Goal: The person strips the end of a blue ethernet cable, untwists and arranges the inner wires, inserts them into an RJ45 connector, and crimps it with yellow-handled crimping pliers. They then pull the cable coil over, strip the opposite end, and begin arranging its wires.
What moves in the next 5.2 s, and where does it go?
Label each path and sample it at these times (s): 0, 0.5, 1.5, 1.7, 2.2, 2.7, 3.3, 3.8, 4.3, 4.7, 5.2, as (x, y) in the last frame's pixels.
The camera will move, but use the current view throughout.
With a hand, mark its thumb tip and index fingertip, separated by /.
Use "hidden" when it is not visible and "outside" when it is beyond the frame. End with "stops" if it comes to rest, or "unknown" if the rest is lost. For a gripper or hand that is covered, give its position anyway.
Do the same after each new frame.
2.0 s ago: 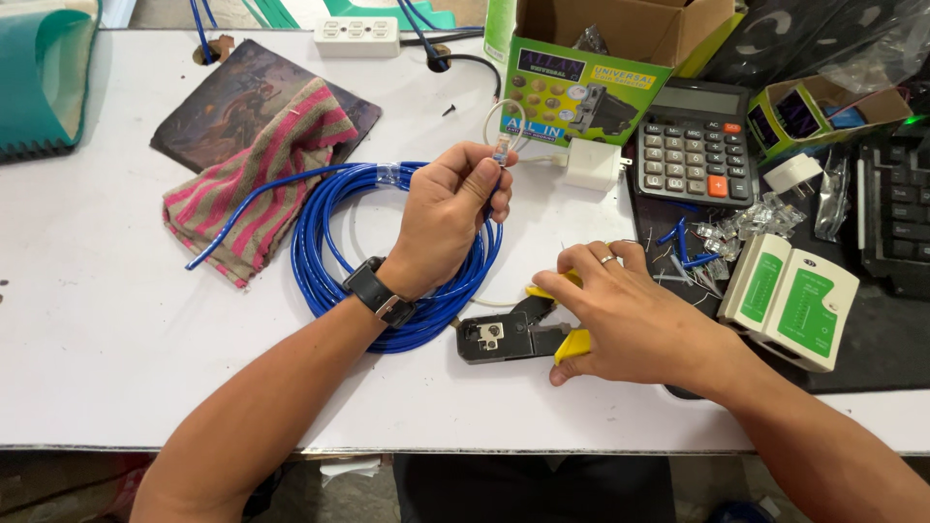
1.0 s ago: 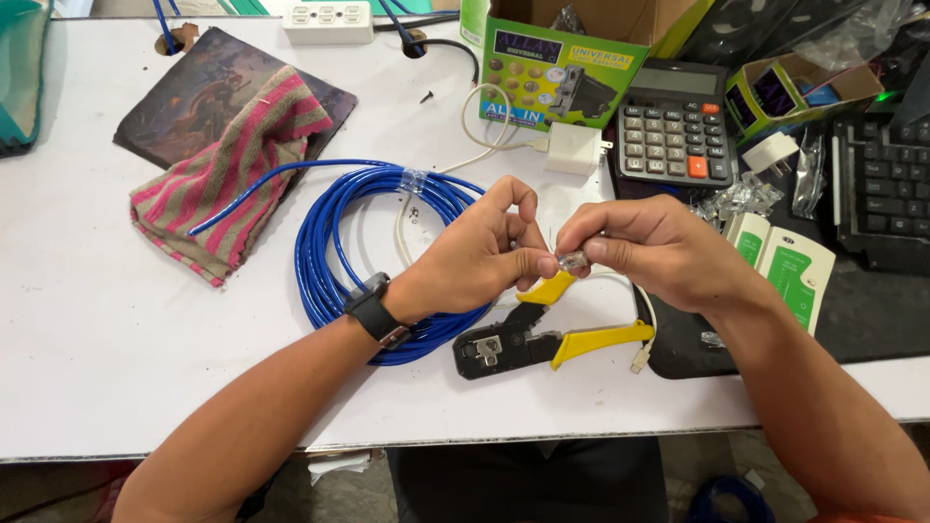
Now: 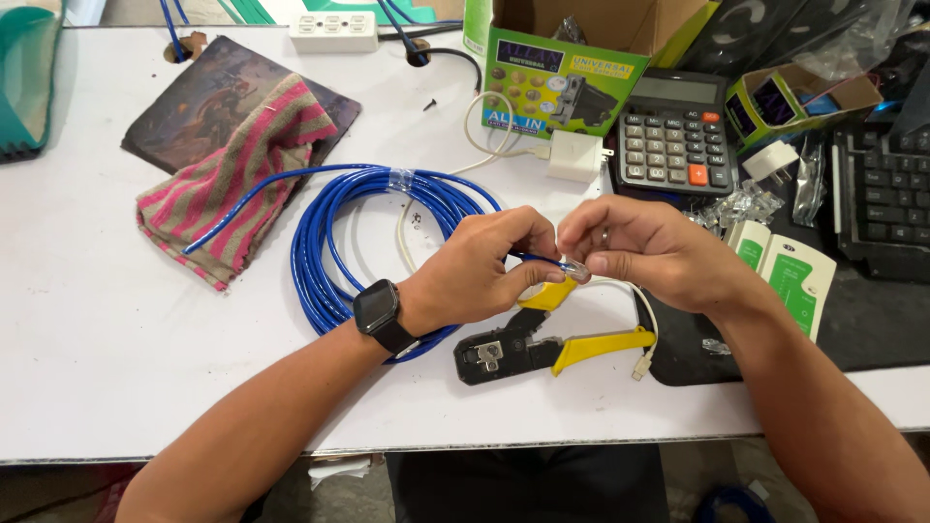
coiled blue ethernet cable: (395, 263) (394, 263) (447, 108) (457, 82) (423, 65) (370, 163) (382, 187) (376, 181) stops
yellow-handled crimping pliers: (538, 343) (538, 343) (538, 343) (538, 343) (538, 343) (538, 343) (538, 343) (538, 343) (538, 343) (539, 342) (676, 107)
left hand: (561, 277)/(546, 251) (564, 273)/(546, 226) (367, 74)/(331, 64) (370, 61)/(363, 69) (394, 110)/(403, 123) (383, 213)/(398, 220) (529, 262)/(517, 226) (553, 223)/(568, 208) (516, 172)/(521, 163) (519, 180)/(527, 160) (545, 199)/(551, 174)
right hand: (591, 268)/(576, 250) (591, 269)/(572, 245) (577, 238)/(571, 214) (569, 241)/(564, 222) (575, 231)/(569, 158) (564, 219)/(551, 214) (557, 225)/(555, 221) (590, 193)/(587, 185) (580, 276)/(587, 200) (592, 371)/(538, 275) (712, 165)/(631, 130)

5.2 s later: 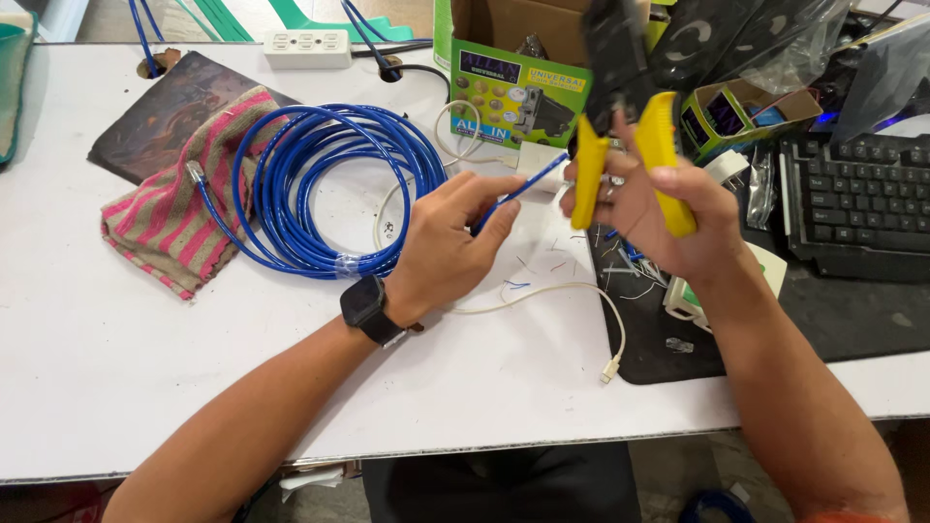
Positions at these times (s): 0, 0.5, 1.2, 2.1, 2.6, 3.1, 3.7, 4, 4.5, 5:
yellow-handled crimping pliers: (625, 116) (564, 161) (525, 200) (520, 206) (518, 207) (527, 206) (521, 232) (562, 183) (535, 290) (499, 333)
left hand: (514, 206)/(518, 183) (506, 190)/(510, 177) (510, 211)/(511, 201) (507, 215)/(512, 198) (503, 213)/(507, 200) (501, 217)/(509, 202) (482, 235)/(501, 223) (506, 193)/(506, 189) (491, 175)/(498, 170) (518, 223)/(516, 219)
right hand: (667, 172)/(593, 140) (617, 222)/(548, 192) (538, 290)/(535, 171) (531, 290)/(537, 166) (534, 277)/(539, 191) (542, 266)/(552, 176) (552, 280)/(554, 187) (571, 274)/(573, 151) (609, 327)/(535, 240) (540, 292)/(537, 264)

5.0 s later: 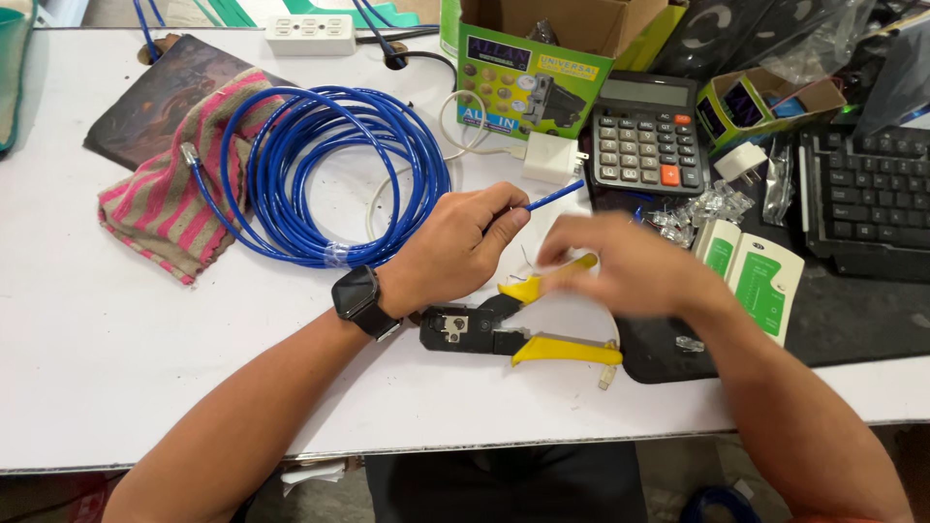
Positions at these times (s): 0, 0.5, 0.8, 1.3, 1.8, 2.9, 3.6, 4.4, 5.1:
left hand: (526, 217)/(524, 213) (541, 245)/(559, 232) (536, 229)/(538, 227) (533, 221)/(537, 228) (534, 232)/(538, 238) (557, 276)/(526, 278) (572, 227)/(509, 252) (525, 241)/(532, 236) (545, 249)/(556, 196)
right hand: (547, 288)/(544, 258) (565, 207)/(555, 237) (567, 207)/(578, 203) (584, 198)/(566, 206) (569, 215)/(561, 206) (547, 261)/(574, 272) (562, 207)/(570, 213) (562, 231)/(544, 220) (617, 216)/(599, 193)

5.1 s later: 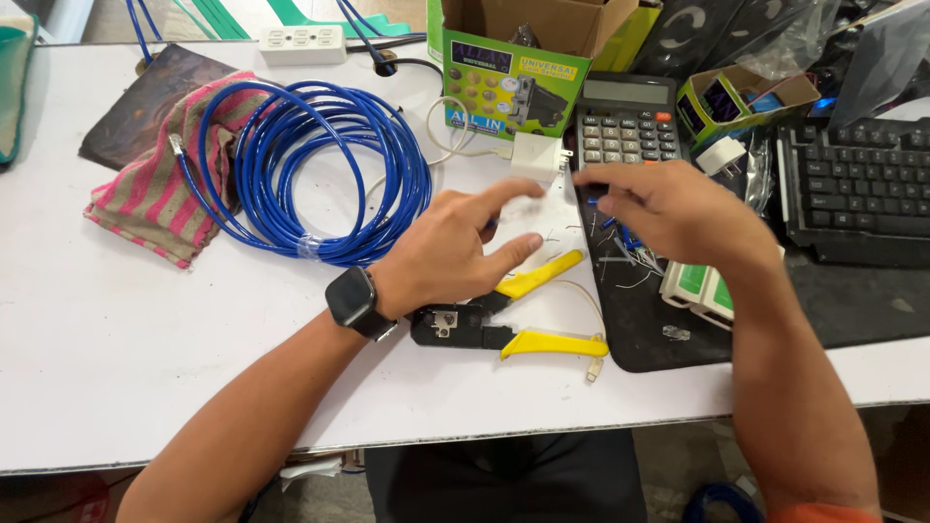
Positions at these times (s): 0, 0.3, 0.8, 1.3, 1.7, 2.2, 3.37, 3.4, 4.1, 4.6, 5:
short blue cable jacket piece: (594, 202) (595, 205) (556, 196) hidden hidden hidden (563, 187) stops
left hand: (533, 245)/(543, 194) (511, 224)/(548, 172) (510, 215)/(533, 161) (500, 211)/(517, 149) (479, 172)/(473, 181) (478, 168)/(467, 179) (480, 193)/(502, 168) (479, 195)/(506, 165) (487, 194)/(519, 166) (499, 191)/(480, 194) (494, 198)/(480, 194)
right hand: (604, 212)/(587, 191) (576, 218)/(568, 193) (559, 208)/(546, 173) (539, 235)/(526, 156) (538, 238)/(526, 156) (534, 240)/(528, 161) (531, 230)/(536, 216) (531, 229)/(536, 216) (545, 230)/(543, 185) (539, 233)/(531, 177) (535, 235)/(515, 189)

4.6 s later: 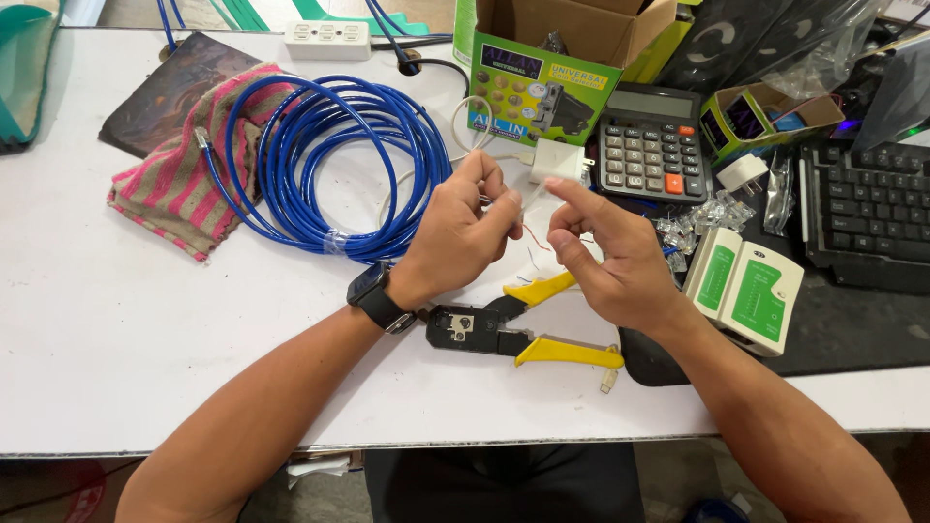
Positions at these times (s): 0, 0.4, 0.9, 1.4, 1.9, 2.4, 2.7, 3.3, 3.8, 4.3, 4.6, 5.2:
yellow-handled crimping pliers: (510, 330) (510, 330) (510, 330) (510, 330) (510, 330) (511, 330) (517, 298) (529, 289) (511, 302) (509, 297) (510, 296) (508, 273)
left hand: (517, 197)/(497, 198) (512, 203)/(498, 199) (509, 213)/(502, 198) (504, 217)/(502, 173) (506, 214)/(512, 193) (495, 193)/(493, 179) (507, 198)/(508, 196) (512, 249)/(507, 254) (513, 254)/(529, 241) (510, 254)/(534, 236) (501, 256)/(533, 230) (506, 235)/(526, 213)
right hand: (555, 241)/(551, 185) (550, 242)/(533, 195) (544, 240)/(532, 223) (544, 241)/(533, 230) (532, 251)/(534, 240) (572, 384)/(524, 276) (575, 347)/(535, 248) (573, 324)/(557, 226) (563, 328)/(533, 243) (566, 321)/(524, 243) (566, 314)/(525, 242) (557, 308)/(534, 232)

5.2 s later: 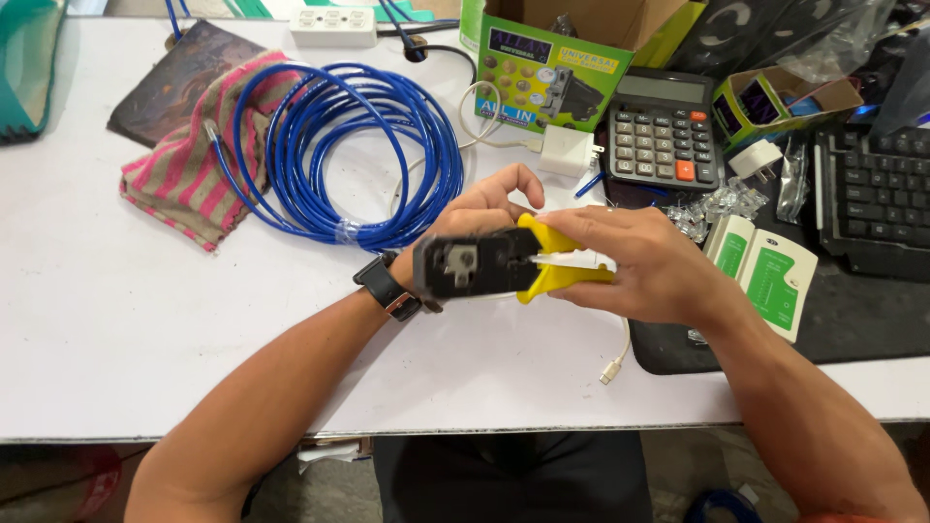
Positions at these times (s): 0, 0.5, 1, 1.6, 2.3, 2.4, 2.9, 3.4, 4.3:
coiled blue ethernet cable: (357, 155) (356, 157) (356, 159) (353, 180) (341, 206) (343, 205) (343, 202) (354, 201) (354, 198)
yellow-handled crimping pliers: (516, 261) (575, 179) (555, 217) (569, 223) stops
left hand: (514, 224)/(534, 202) (508, 213)/(506, 194) (515, 205)/(508, 197) (543, 224)/(529, 210) (544, 229)/(540, 222) (545, 230)/(542, 225) (542, 213)/(541, 209) (568, 233)/(565, 225) (569, 238)/(567, 231)
right hand: (565, 298)/(542, 220) (586, 246)/(604, 151) (568, 262)/(566, 198) (592, 226)/(566, 249) (564, 239)/(578, 237) (573, 230)/(591, 232) (580, 225)/(563, 211) (602, 212)/(583, 219) (625, 202)/(637, 201)

